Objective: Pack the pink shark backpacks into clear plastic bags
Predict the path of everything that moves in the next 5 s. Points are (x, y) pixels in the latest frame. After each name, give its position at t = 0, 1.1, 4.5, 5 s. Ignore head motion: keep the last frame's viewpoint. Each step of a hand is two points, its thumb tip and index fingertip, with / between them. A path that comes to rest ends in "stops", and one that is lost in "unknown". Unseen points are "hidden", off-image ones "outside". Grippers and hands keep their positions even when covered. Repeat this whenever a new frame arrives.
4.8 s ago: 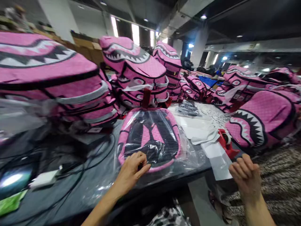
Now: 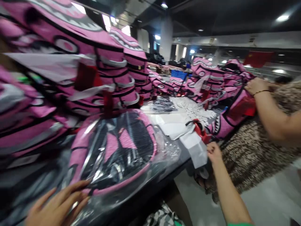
pink shark backpack in clear plastic bag: (115, 154) (112, 147) hidden hidden
left hand: (81, 199)/(93, 195) (85, 192)/(88, 195) unknown
right hand: (211, 135)/(217, 144) (101, 195)/(99, 183) unknown

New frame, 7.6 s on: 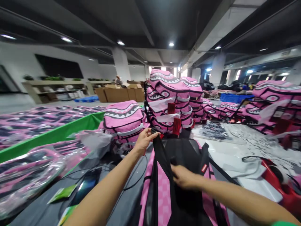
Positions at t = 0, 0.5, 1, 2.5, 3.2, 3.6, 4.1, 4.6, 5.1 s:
pink shark backpack: (181, 185) (184, 175) (179, 171) (176, 171) (178, 191) (179, 181) (178, 176) (177, 182) (173, 176)
left hand: (160, 133)/(155, 132) (175, 142)/(175, 136) unknown
right hand: (167, 180)/(161, 179) (205, 142)/(206, 145) (197, 152)/(197, 150) (181, 144)/(180, 138) (181, 154)/(180, 150) (178, 148)/(180, 146) (187, 142)/(185, 138) (178, 156)/(175, 155) (170, 174)/(171, 175)

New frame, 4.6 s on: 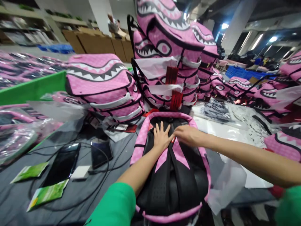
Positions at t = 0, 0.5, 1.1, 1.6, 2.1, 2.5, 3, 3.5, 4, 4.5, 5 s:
pink shark backpack: (172, 166) (168, 161) (169, 160) (169, 180) (168, 166) (166, 153) (168, 153) (169, 157) (173, 180) stops
clear plastic bag: hidden hidden hidden hidden hidden (217, 126) (213, 126) (204, 125) (195, 144) (195, 148) (197, 145)
left hand: (174, 135)/(169, 126) (180, 199)/(173, 195) (173, 164)/(177, 154) (178, 195)/(179, 171) (174, 152)/(174, 137) (172, 154)/(171, 139) (172, 153)/(172, 138) (177, 154)/(175, 139) (168, 160)/(162, 167) (163, 140)/(168, 136) (167, 138)/(172, 132)
right hand: (176, 141)/(172, 140) (164, 158)/(165, 157) (169, 194)/(172, 192) (171, 178)/(170, 173) (176, 139)/(175, 132) (200, 126)/(200, 126) unknown

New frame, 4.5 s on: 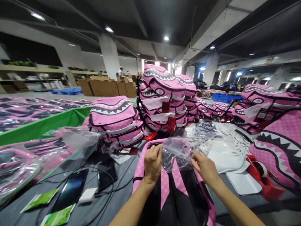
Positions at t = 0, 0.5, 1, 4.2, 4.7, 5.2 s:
pink shark backpack: (172, 188) (172, 188) (172, 188) (172, 190) (170, 186) (165, 166)
clear plastic bag: (183, 151) (184, 149) (193, 166) (172, 190) (170, 189) (161, 185)
left hand: (161, 148)/(164, 147) (164, 147)/(167, 143) (169, 178)/(173, 174) (153, 161)/(153, 154) unknown
right hand: (192, 158)/(193, 161) (201, 158)/(201, 157) unknown

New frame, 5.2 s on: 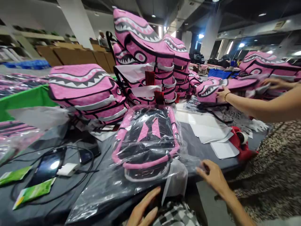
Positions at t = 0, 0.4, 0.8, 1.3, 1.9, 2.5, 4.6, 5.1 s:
pink shark backpack: (148, 138) (148, 138) (148, 138) (148, 138) (148, 138) (148, 138) (154, 138) (156, 138)
clear plastic bag: (143, 157) (143, 157) (143, 157) (143, 157) (149, 153) (151, 152) (154, 164) (158, 158)
left hand: (152, 201)/(157, 192) (185, 193)/(185, 178) (192, 180)/(189, 176) (181, 183)/(184, 183) (184, 195)/(186, 194) (191, 199)/(198, 194) outside/(93, 208) unknown
right hand: (194, 168)/(200, 172) (176, 180)/(182, 173) (197, 179)/(193, 178) (203, 191)/(193, 180) (207, 217)/(200, 211) (207, 211)/(200, 194) (213, 180)/(215, 183) (211, 177)/(210, 179)

